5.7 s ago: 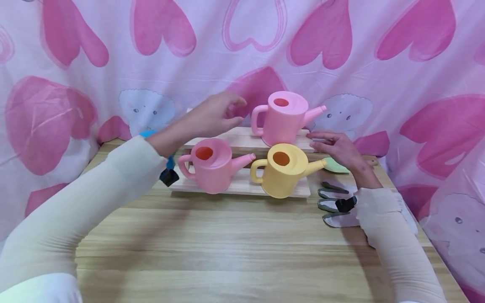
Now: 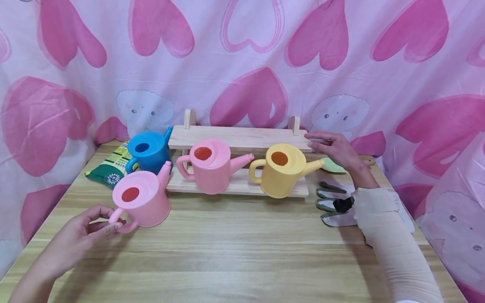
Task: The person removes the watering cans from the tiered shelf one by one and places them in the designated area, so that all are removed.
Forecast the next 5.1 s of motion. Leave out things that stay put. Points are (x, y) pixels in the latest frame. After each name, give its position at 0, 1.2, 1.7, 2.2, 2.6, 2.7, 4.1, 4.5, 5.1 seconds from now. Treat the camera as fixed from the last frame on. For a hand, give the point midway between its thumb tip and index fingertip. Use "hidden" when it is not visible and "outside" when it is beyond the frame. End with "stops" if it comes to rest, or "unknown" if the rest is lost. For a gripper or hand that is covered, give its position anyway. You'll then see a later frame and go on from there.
small pink watering can: (211, 166) (211, 166) (211, 166) (211, 166) (212, 166) (212, 166) (209, 173) (204, 173) (200, 188)
left hand: (118, 224) (154, 186) (184, 168) (189, 164) (187, 163) (187, 164) (186, 184) (183, 190) (177, 210)

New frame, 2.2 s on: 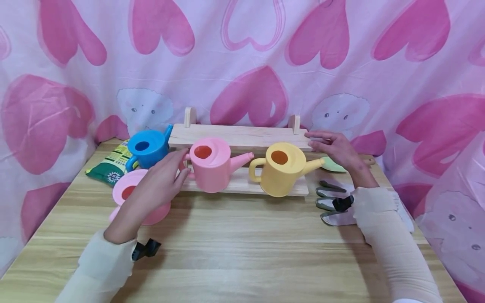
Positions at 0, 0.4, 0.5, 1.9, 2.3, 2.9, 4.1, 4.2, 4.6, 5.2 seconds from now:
small pink watering can: (211, 165) (212, 165) (212, 165) (209, 172) (204, 172) (200, 186) (200, 208) stops
left hand: (189, 162) (187, 162) (187, 162) (186, 183) (182, 189) (177, 209) (177, 229) (177, 230) (177, 230) (178, 217)

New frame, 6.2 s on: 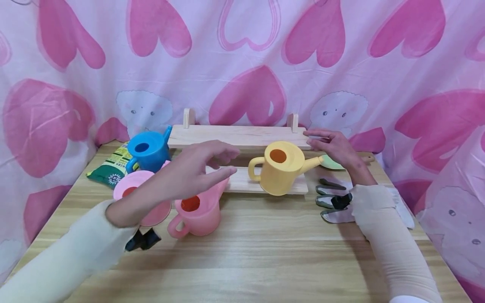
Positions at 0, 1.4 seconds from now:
left hand: (238, 165) (258, 165)

